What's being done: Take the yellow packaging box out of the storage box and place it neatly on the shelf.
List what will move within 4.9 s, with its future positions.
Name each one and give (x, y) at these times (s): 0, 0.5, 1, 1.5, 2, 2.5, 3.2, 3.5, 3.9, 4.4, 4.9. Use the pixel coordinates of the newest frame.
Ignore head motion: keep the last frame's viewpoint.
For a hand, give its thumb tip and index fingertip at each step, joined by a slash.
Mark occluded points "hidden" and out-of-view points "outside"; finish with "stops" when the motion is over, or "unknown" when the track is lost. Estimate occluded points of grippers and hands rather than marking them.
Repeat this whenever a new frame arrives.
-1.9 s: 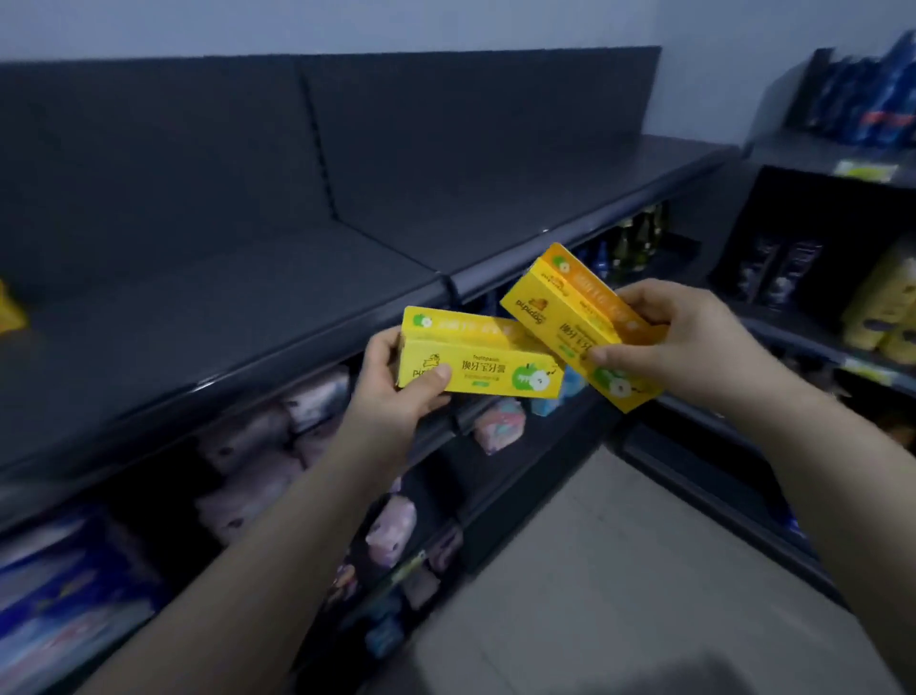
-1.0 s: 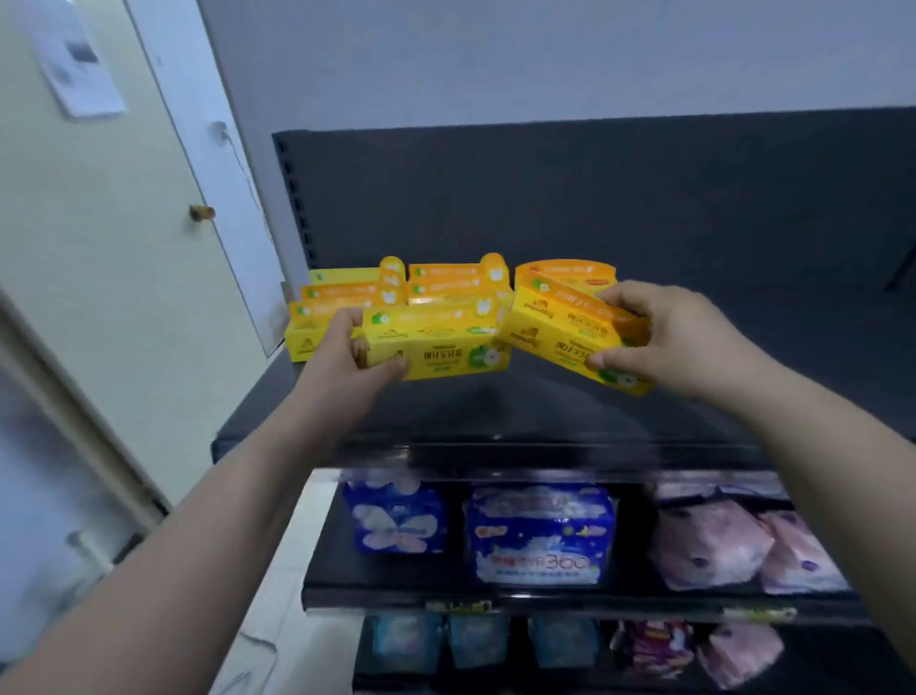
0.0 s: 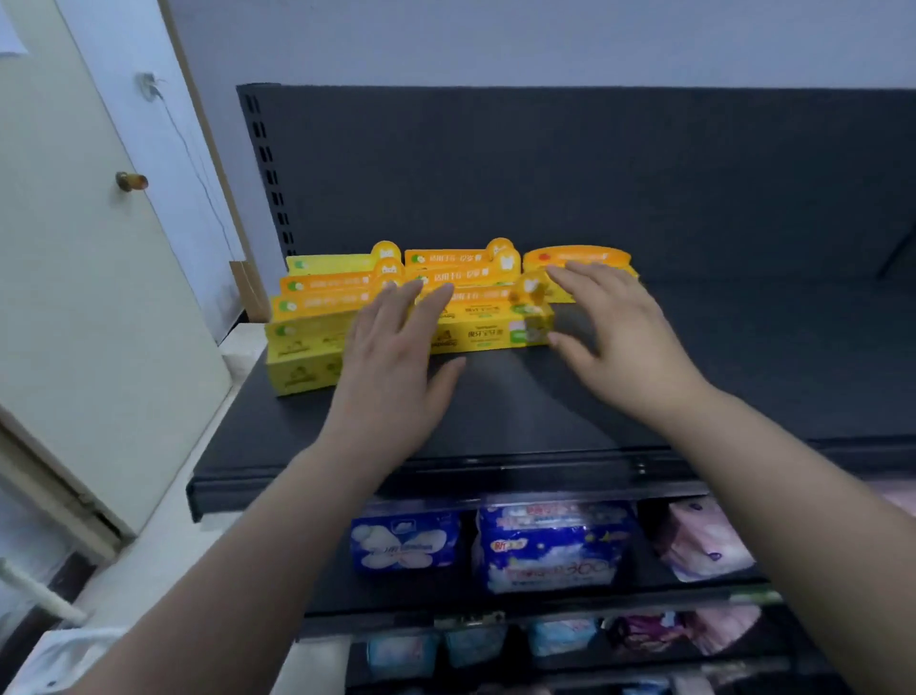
left hand: (457, 356)/(446, 286) outside unknown
right hand: (548, 336)/(550, 271) outside unknown

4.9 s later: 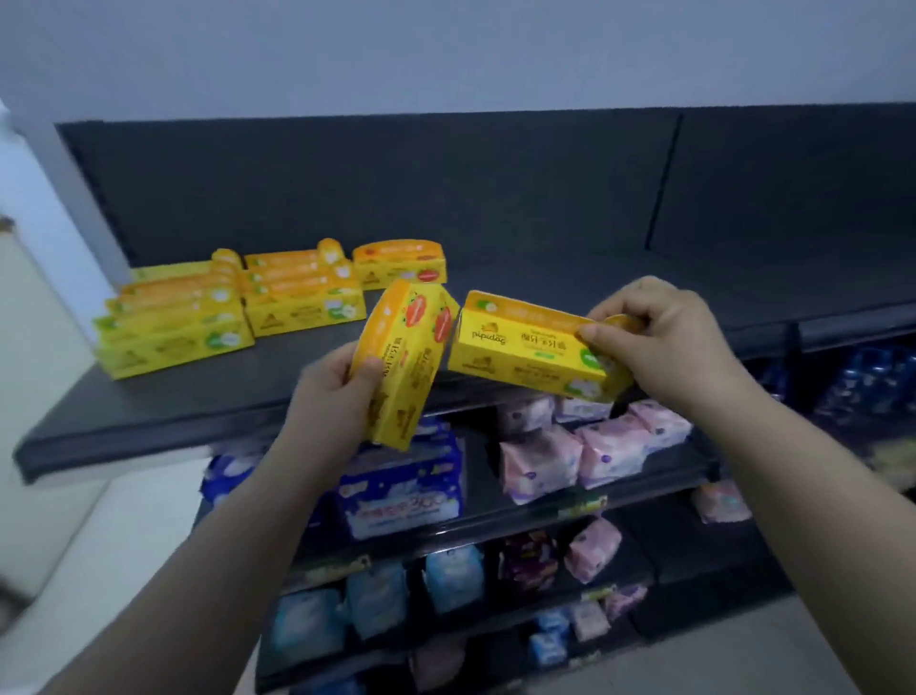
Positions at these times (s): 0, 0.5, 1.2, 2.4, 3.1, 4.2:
yellow box with red label and orange tab: (405, 358) (175, 343) (362, 294) (413, 275) stops
yellow box with green apple picture and orange tab: (541, 348) (349, 327) hidden hidden hidden hidden
left hand: (374, 353)/(399, 356) (130, 339)/(146, 343) (321, 284)/(318, 259) (670, 398)/(664, 363) unknown
right hand: (579, 330)/(585, 331) (371, 292)/(371, 295) (407, 288)/(386, 262) (752, 429)/(776, 358) unknown

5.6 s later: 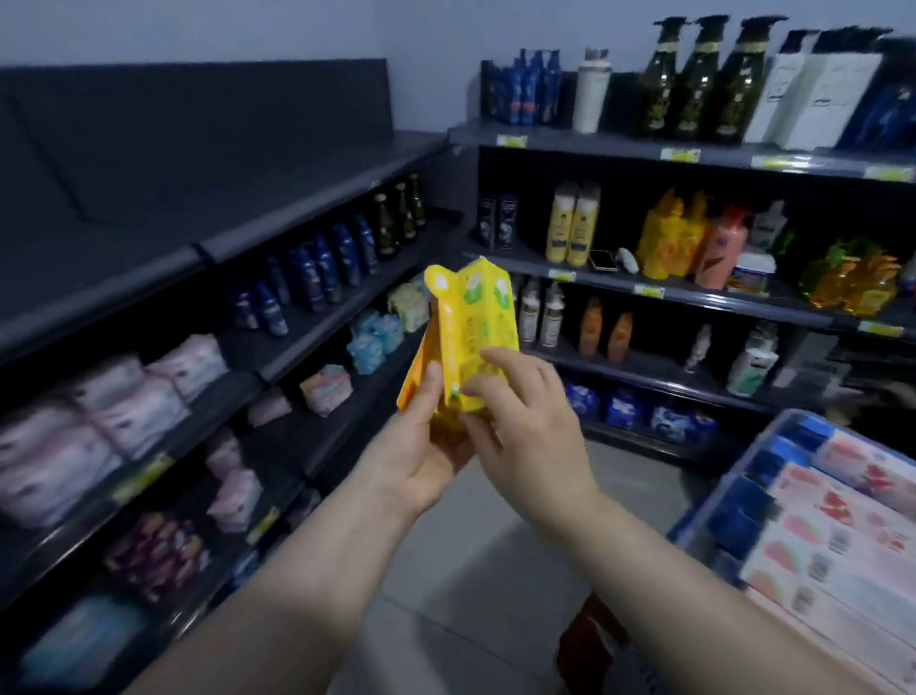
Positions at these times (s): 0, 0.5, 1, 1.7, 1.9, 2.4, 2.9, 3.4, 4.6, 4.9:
yellow box with red label and orange tab: (424, 370) outside outside outside outside outside outside stops
yellow box with green apple picture and yellow tab: (477, 332) (52, 308) outside outside outside stops
yellow box with red label and curved orange tab: hidden hidden hidden hidden hidden hidden hidden hidden (759, 662) (838, 583)
left hand: (440, 365)/(473, 366) (47, 353)/(48, 330) outside outside outside outside outside (163, 378)/(168, 336) (775, 653)/(779, 643) (876, 577)/(893, 566)
right hand: (468, 407)/(472, 392) (74, 302)/(102, 216) outside outside outside outside outside (240, 375)/(250, 319) outside outside

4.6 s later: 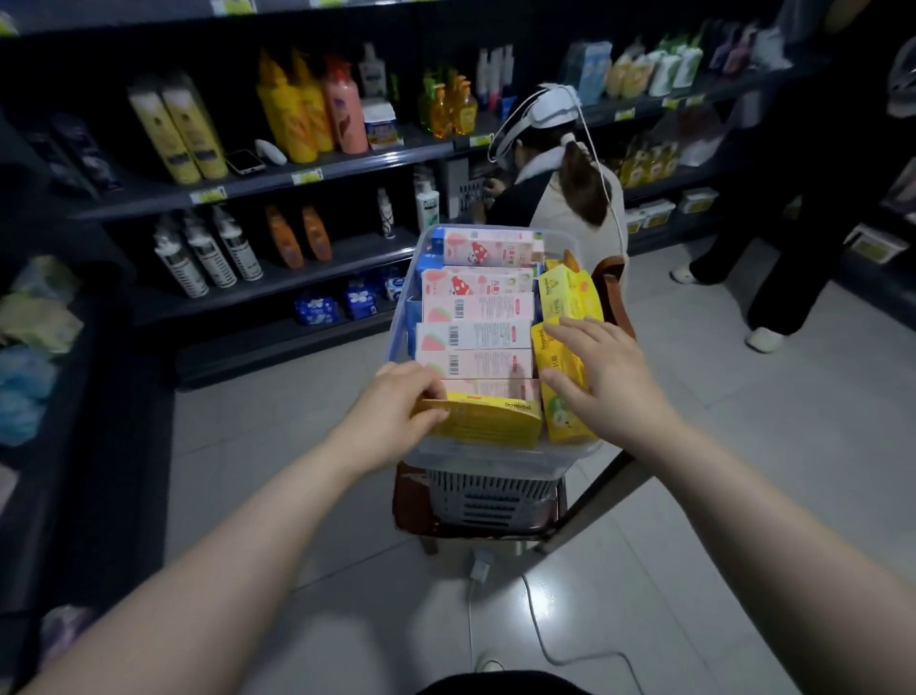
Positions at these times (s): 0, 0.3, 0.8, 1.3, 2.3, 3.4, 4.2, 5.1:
yellow box with red label and curved orange tab: (479, 418) (495, 335) (466, 313) (450, 320) hidden hidden hidden hidden
yellow box with green apple picture and orange tab: (564, 384) (564, 384) (575, 375) (588, 349) outside hidden hidden hidden
left hand: (446, 413)/(442, 406) (460, 320)/(461, 306) (490, 331)/(456, 288) (476, 364)/(464, 332) unknown
right hand: (536, 368)/(543, 320) (542, 357)/(546, 303) (565, 365)/(593, 312) (573, 367)/(594, 362) outside unknown

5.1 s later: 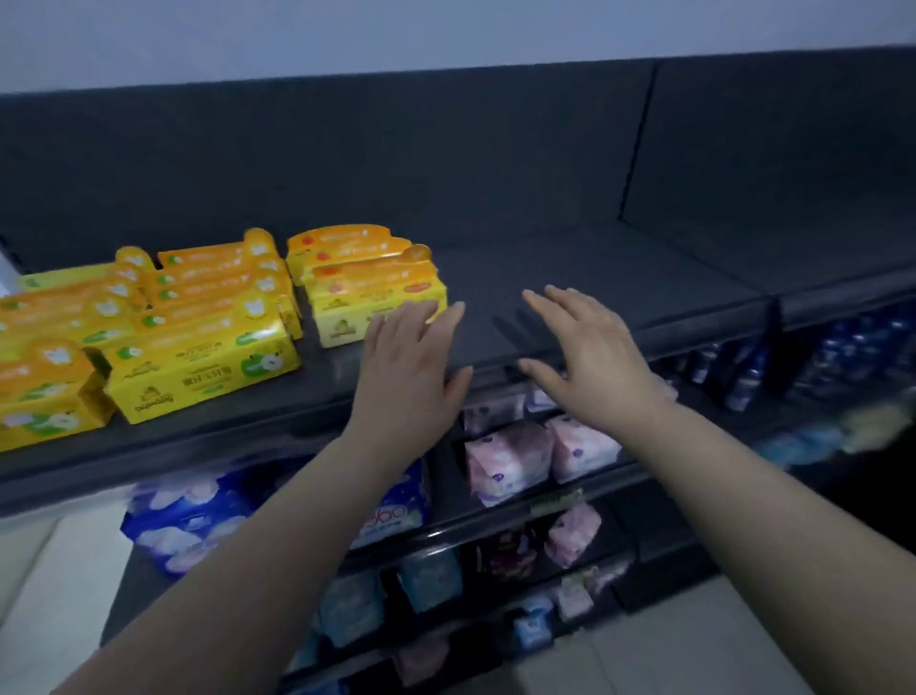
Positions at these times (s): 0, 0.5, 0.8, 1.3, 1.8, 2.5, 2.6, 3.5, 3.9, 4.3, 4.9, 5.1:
light yellow box with peach picture: hidden hidden hidden hidden hidden hidden hidden hidden hidden outside (411, 425) (386, 345)
yellow box with red label and curved orange tab: hidden hidden hidden hidden hidden hidden hidden hidden hidden hidden (677, 468) (564, 366)
left hand: (464, 370)/(452, 314) (855, 651)/(865, 546) outside unknown
right hand: (521, 362)/(529, 292) outside unknown

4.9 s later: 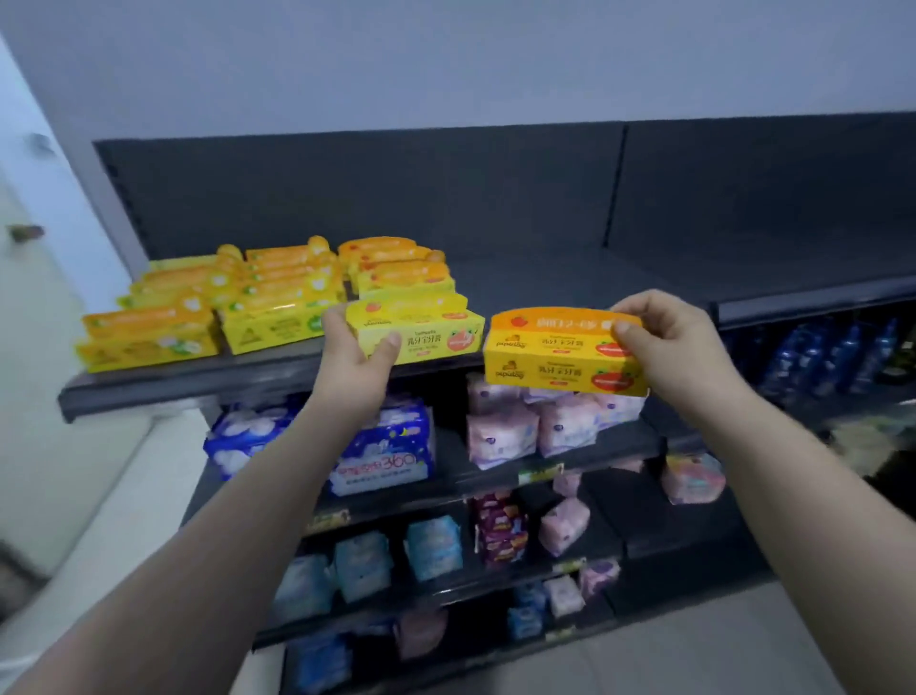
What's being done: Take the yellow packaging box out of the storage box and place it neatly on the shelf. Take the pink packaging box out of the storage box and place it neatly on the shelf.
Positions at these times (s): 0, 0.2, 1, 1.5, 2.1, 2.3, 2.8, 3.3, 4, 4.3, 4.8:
light yellow box with peach picture: (415, 325) (401, 296) hidden hidden hidden hidden hidden hidden hidden hidden hidden
yellow box with red label and curved orange tab: (565, 353) (510, 303) (416, 295) (391, 299) hidden hidden hidden hidden hidden hidden hidden
left hand: (392, 324)/(352, 295) (387, 296)/(347, 274) (393, 314)/(350, 266) (501, 335)/(490, 286) outside outside unknown
right hand: (618, 324)/(611, 325) (548, 279)/(542, 278) (433, 275)/(432, 259) (533, 327)/(547, 275) outside unknown

